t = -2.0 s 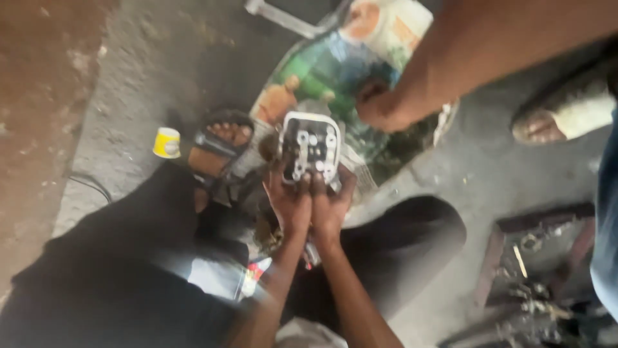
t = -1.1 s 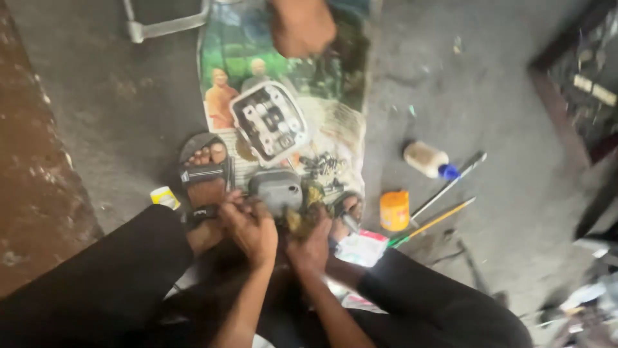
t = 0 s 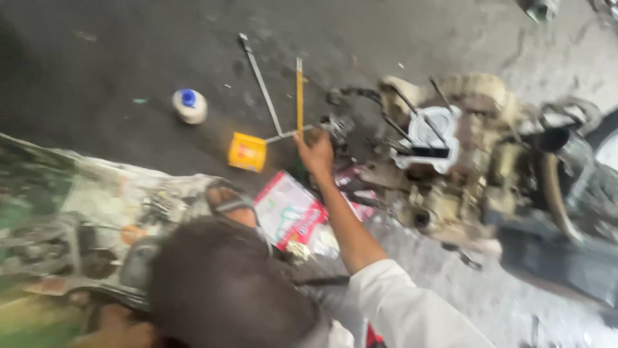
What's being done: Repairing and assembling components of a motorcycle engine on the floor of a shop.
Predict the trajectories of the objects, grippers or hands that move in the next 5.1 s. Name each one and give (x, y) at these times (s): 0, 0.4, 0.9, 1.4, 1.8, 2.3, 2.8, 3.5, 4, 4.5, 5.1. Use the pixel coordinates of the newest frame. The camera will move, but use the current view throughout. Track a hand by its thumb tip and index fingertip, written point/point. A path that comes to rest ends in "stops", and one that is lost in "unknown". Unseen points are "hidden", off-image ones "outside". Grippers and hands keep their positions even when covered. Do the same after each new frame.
aluminium cylinder head: (39, 249) (39, 249) (39, 249) (31, 284) (32, 285) outside outside outside outside outside outside
olive green rag: (168, 254) (210, 241) (182, 272) (146, 321) stops
long yellow screwdriver with green handle: (299, 116) (304, 95) (257, 68) (268, 167) (169, 165) outside hidden (10, 256) outside stops
left hand: (48, 271)/(52, 258) (148, 215)/(150, 210) (56, 299)/(87, 285) outside outside outside outside outside outside outside (15, 313)/(31, 302)
right hand: (293, 144)/(309, 139) (245, 143)/(239, 150) (143, 185)/(123, 210) outside (13, 335)/outside outside outside (79, 230)/(98, 246) outside outside outside

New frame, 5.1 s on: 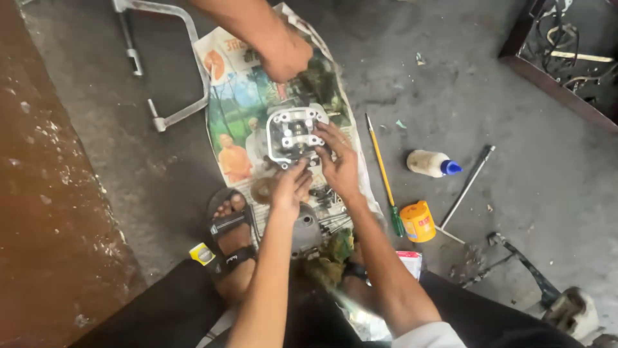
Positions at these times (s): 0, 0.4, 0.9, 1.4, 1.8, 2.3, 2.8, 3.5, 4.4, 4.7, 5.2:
aluminium cylinder head: (296, 135) (293, 133) (287, 105) (295, 90) (288, 82) (299, 88) (305, 86) (295, 149) stops
steel rocker shaft pin: hidden hidden hidden hidden hidden hidden hidden (333, 204) (355, 268) (363, 269) (358, 268)
metal rocker arm: hidden hidden hidden hidden hidden hidden (333, 171) (344, 204) (374, 248) (380, 252) (367, 242)
left hand: (302, 162)/(302, 163) (302, 156)/(289, 162) (287, 126)/(294, 128) (298, 111)/(297, 116) (299, 103)/(286, 111) (309, 106)/(297, 113) (314, 112)/(302, 116) (329, 210)/(329, 200) (344, 285)/(343, 267) (355, 288)/(351, 278) (345, 284)/(350, 270)
right hand: (318, 149)/(314, 133) (319, 154)/(324, 135) (325, 176)/(326, 169) (327, 175)/(326, 171) (323, 177)/(324, 175) (325, 166)/(335, 160) (323, 164)/(335, 155) (336, 213)/(346, 202) (381, 269)/(377, 239) (369, 271)/(378, 240) (360, 256)/(356, 239)

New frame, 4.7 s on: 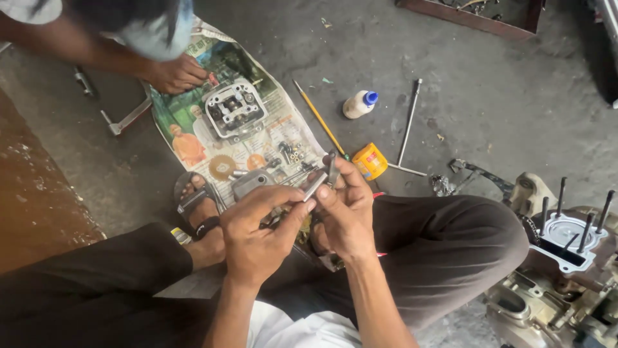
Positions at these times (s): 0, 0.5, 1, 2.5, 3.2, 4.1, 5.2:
steel rocker shaft pin: (315, 187) (315, 190) (270, 212) (294, 177) (268, 146) (265, 140) (259, 136)
metal rocker arm: (331, 169) (323, 168) (261, 200) (226, 121) (248, 123) (247, 129) (242, 125)
left hand: (307, 202)/(299, 194) (302, 205)/(299, 188) (270, 210)/(267, 201) (233, 126)/(227, 115) (249, 125)/(249, 114) (250, 128)/(251, 119) (245, 120)/(243, 115)
right hand: (324, 189)/(328, 161) (319, 182)/(314, 170) (258, 214)/(256, 207) (294, 190)/(286, 177) (270, 156)/(270, 152) (265, 147)/(265, 140) (260, 148)/(261, 96)

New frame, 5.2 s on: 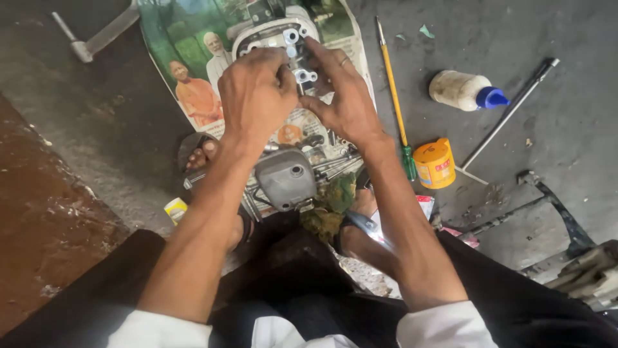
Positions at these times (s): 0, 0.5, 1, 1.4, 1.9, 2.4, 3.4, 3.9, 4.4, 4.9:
aluminium cylinder head: (280, 53) (283, 52) (275, 72) (275, 72) (275, 72) (275, 72) (275, 72) (275, 72) (275, 72) (273, 78)
olive green rag: (330, 205) (330, 205) (330, 205) (330, 205) (330, 205) (330, 205) (372, 214) (390, 218) (345, 217) (330, 170)
small green-handled screwdriver: hidden hidden hidden hidden hidden hidden (454, 224) (454, 205) (360, 153) (309, 111)
red and white plastic parts packet: (423, 208) (423, 208) (423, 208) (423, 208) (423, 208) (423, 208) (528, 330) (480, 297) hidden hidden
left hand: (286, 68)/(284, 60) (288, 70)/(289, 61) (264, 68)/(258, 54) (277, 177)/(279, 161) (318, 186)/(325, 182) (364, 201)/(366, 192) (364, 207)/(362, 201) (356, 196)/(352, 181) (329, 185)/(325, 189) (286, 110)/(257, 52)
right hand: (300, 104)/(309, 37) (300, 90)/(310, 44) (330, 94)/(348, 69) (331, 213)/(335, 208) outside (438, 296)/(451, 289) (498, 314)/(508, 314) (446, 207)/(445, 205) (348, 155)/(340, 152) (311, 120)/(306, 110)

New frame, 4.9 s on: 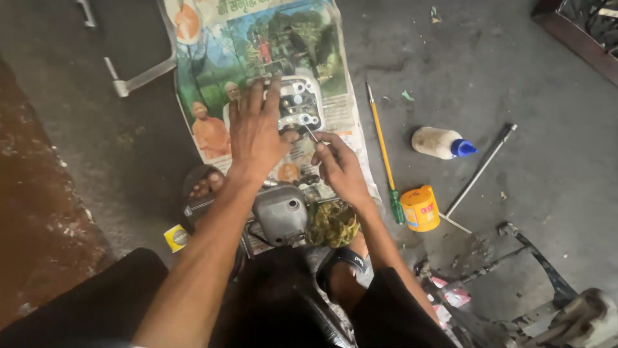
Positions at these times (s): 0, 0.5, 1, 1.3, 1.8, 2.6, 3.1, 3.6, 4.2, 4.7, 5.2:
aluminium cylinder head: (288, 104) (302, 96) (320, 92) (403, 292) stops
small green-handled screwdriver: (316, 139) (313, 139) (315, 139) (351, 157) (329, 162) (508, 283) outside outside outside outside outside
steel rocker shaft pin: hidden hidden hidden hidden hidden (468, 258) (549, 334) (559, 338) (553, 339) (536, 326) (507, 320)
left hand: (293, 136)/(273, 77) (301, 132)/(282, 81) (304, 130)/(282, 74) (305, 146)/(297, 129) (308, 161)/(306, 153) (470, 259)/(480, 243) outside/(560, 334) outside/(557, 341) outside/(540, 341) (537, 343)/(534, 317) (502, 316)/(498, 302)
right hand: (317, 148)/(312, 138) (313, 144)/(306, 138) (328, 146)/(322, 142) (342, 153)/(349, 151) (324, 159)/(330, 148) (476, 262)/(454, 243) (533, 336)/(528, 308) (525, 329)/(554, 310) (530, 333)/(563, 316) (532, 326)/(544, 307) (516, 326)/(530, 318)

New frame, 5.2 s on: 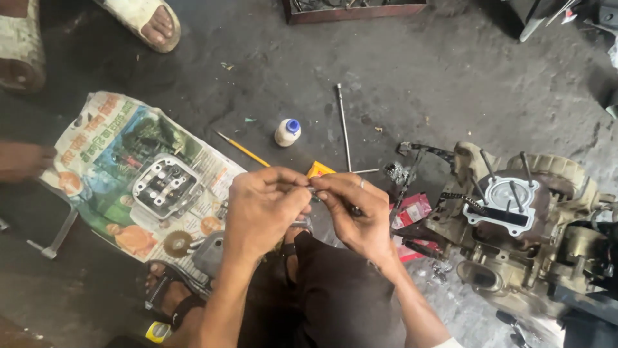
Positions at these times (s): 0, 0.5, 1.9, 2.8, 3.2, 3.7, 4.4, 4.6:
small green-handled screwdriver: (355, 209) (352, 205) (361, 202) (363, 202) (359, 168) (341, 174) (546, 234) (325, 263)
steel rocker shaft pin: (312, 190) (312, 190) (317, 197) (315, 198) (318, 165) (307, 173) hidden hidden
metal rocker arm: hidden hidden hidden hidden hidden hidden (232, 235) (260, 275)
left hand: (304, 189)/(307, 183) (305, 188)/(305, 184) (310, 217)/(305, 203) (304, 210)/(302, 198) (276, 174)/(278, 154) (229, 184)/(215, 184) (240, 252)/(244, 234) (259, 304)/(254, 284)
right hand: (322, 192)/(319, 181) (319, 190)/(315, 179) (335, 188)/(320, 182) (329, 199)/(321, 184) (321, 169)/(317, 160) (307, 177)/(309, 170) (453, 222)/(432, 236) (294, 279)/(285, 264)

